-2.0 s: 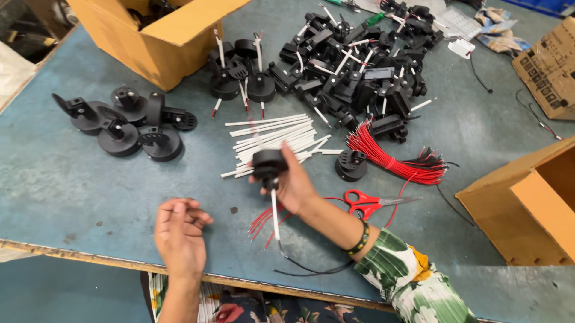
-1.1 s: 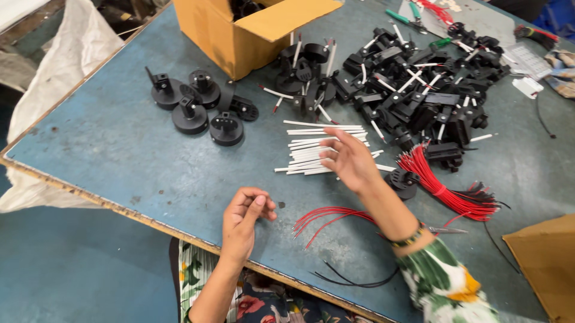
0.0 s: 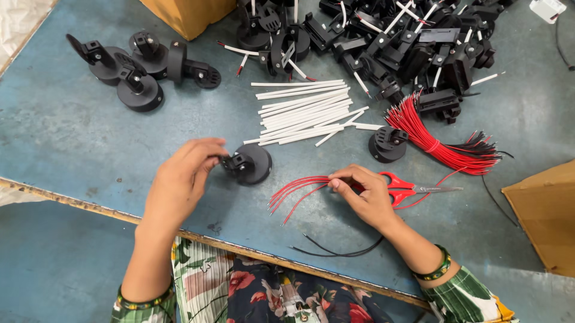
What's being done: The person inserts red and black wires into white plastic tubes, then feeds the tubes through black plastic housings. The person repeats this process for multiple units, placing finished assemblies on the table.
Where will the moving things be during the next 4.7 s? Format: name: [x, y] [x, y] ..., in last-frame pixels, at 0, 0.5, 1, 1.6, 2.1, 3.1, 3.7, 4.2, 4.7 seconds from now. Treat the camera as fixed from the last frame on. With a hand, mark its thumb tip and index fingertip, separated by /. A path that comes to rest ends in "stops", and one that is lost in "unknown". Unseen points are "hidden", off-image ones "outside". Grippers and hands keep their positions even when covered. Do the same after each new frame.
round black housing with bracket: [249, 164] [263, 158] [263, 158] [263, 158] [263, 158] [263, 158] [263, 158] [222, 137] [221, 137]
red wire: [310, 193] [311, 192] [312, 214] [313, 211] [307, 216] [307, 184] [317, 190] stops
black wire: [341, 254] [341, 254] [341, 254] [309, 222] [310, 222] [325, 197] [316, 187] stops
left hand: [215, 160]/[221, 147] [288, 224]/[282, 215] [303, 225]/[298, 215] [288, 221]/[284, 210] [294, 219]/[294, 211] [284, 191]/[285, 187] [264, 172]/[218, 125] [237, 143]/[202, 104] [258, 120]/[260, 114]
right hand: [336, 183]/[332, 177] [328, 199]/[327, 189] [318, 213]/[312, 202] [323, 217]/[322, 210] [316, 223]/[315, 215] [342, 177]/[346, 155] [322, 193]/[321, 187] stops

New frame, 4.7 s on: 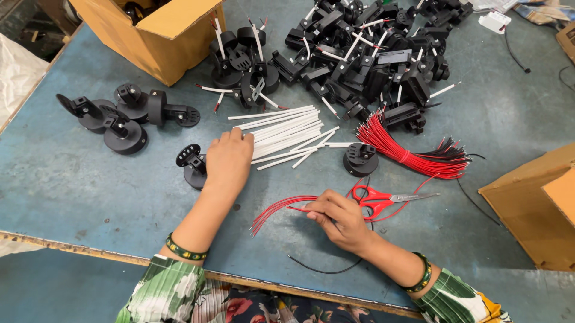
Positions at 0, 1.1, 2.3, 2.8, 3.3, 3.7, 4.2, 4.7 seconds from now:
red wire: [301, 210] [318, 214] [314, 215] [313, 214] [313, 215] [318, 214] [317, 211] [305, 203]
black wire: [303, 210] [320, 215] [317, 217] [317, 217] [316, 217] [317, 215] [318, 212] [305, 203]
white plastic tube: hidden [258, 162] [235, 163] [241, 164] [243, 165] [259, 176] [237, 181] [218, 170]
left hand: [244, 149]/[245, 143] [272, 181]/[275, 174] [261, 181]/[258, 176] [266, 183]/[262, 176] [264, 179]/[261, 176] [283, 195]/[277, 181] [300, 211]/[297, 201] [282, 196]/[277, 186]
right hand: [308, 214]/[307, 207] [326, 217]/[326, 214] [324, 218]/[324, 218] [323, 217]/[324, 218] [322, 218]/[323, 220] [321, 215]/[322, 214] [315, 219]/[312, 207] [316, 213]/[314, 205]

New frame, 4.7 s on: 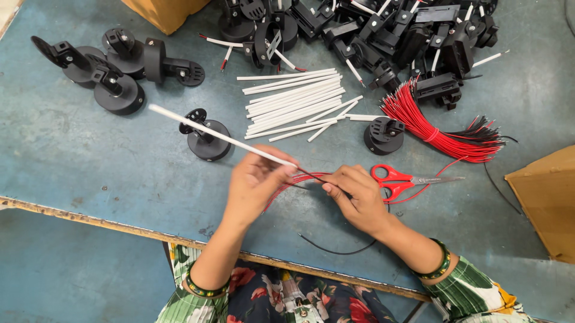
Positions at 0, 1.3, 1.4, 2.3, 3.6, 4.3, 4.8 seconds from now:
red wire: [314, 177] [306, 173] [307, 174] [317, 189] stops
black wire: [314, 177] [310, 173] [310, 174] [319, 189] stops
white plastic tube: [224, 136] [215, 147] [216, 147] [262, 150] [243, 146] [247, 146] [250, 147]
left hand: [291, 169]/[286, 158] [284, 165]/[280, 155] [286, 166]/[282, 156] [311, 190]/[309, 184] [299, 181]/[299, 175] [302, 184]/[302, 177] [302, 184]/[304, 179]

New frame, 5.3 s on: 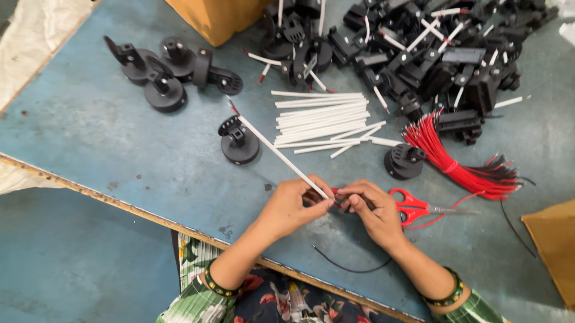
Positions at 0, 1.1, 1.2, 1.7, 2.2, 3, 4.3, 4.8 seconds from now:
round black housing with bracket: [240, 144] [240, 144] [240, 144] [249, 140] [298, 189] [302, 198] [303, 201] [306, 204]
red wire: [335, 204] [339, 162] [328, 177] [319, 183] [339, 190] [334, 193] [494, 197] [497, 208]
black wire: [337, 205] [335, 157] [332, 161] [316, 182] [341, 189] [334, 191] hidden hidden
white plastic tube: [284, 159] [365, 189] [365, 195] [367, 192] [393, 191] [390, 193] [380, 202] [377, 202]
left hand: [331, 203]/[329, 195] [358, 239]/[357, 218] [317, 205]/[315, 191] [262, 164]/[235, 131] [304, 216]/[293, 168] [301, 227]/[305, 190] [301, 232]/[307, 197] [305, 234]/[309, 192]
right hand: [352, 197]/[341, 192] [375, 205]/[367, 197] [376, 201]/[367, 194] [374, 196]/[373, 185] [397, 190]/[399, 184] [397, 196]/[394, 185] [388, 206]/[386, 200] [384, 205]/[380, 198]

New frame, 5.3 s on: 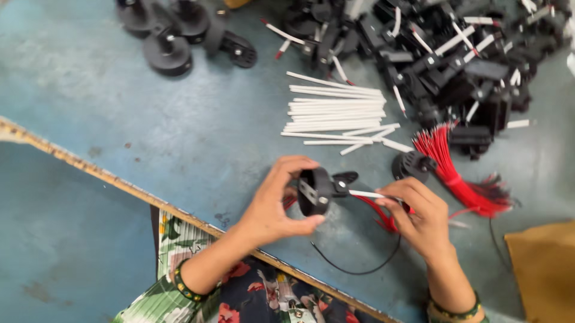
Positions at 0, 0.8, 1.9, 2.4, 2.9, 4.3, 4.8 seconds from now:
round black housing with bracket: [317, 190] [354, 188] [346, 189] [312, 199] [327, 196] [336, 188] [337, 191]
white plastic tube: [377, 196] [397, 186] [390, 186] [346, 193] [360, 189] [363, 185] [367, 185]
left hand: [319, 221]/[313, 164] [365, 216]/[352, 161] [361, 222]/[339, 180] [324, 225]/[307, 194] [341, 222]/[323, 188] [349, 212]/[331, 185] [350, 214]/[333, 188]
right hand: [380, 199]/[383, 190] [395, 187]/[396, 179] [385, 185]/[386, 179] [350, 198]/[350, 192] [360, 192]/[361, 185] [362, 187]/[363, 181] [366, 184]/[361, 181]

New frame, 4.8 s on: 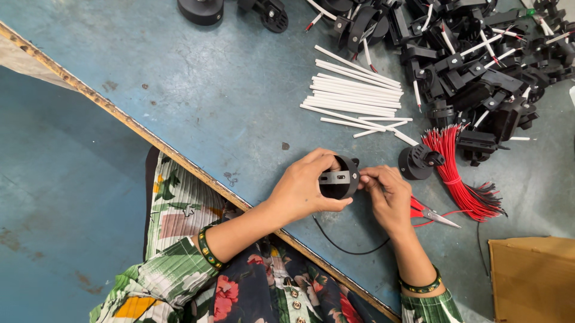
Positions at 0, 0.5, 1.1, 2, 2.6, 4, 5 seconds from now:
red wire: hidden [429, 188] [430, 186] hidden hidden [412, 188] [414, 188]
left hand: [347, 201]/[335, 173] [343, 197]/[328, 168] [344, 196]/[325, 162] [342, 199]/[330, 169] [342, 199]/[327, 171] [344, 201]/[324, 164] [341, 204]/[328, 171]

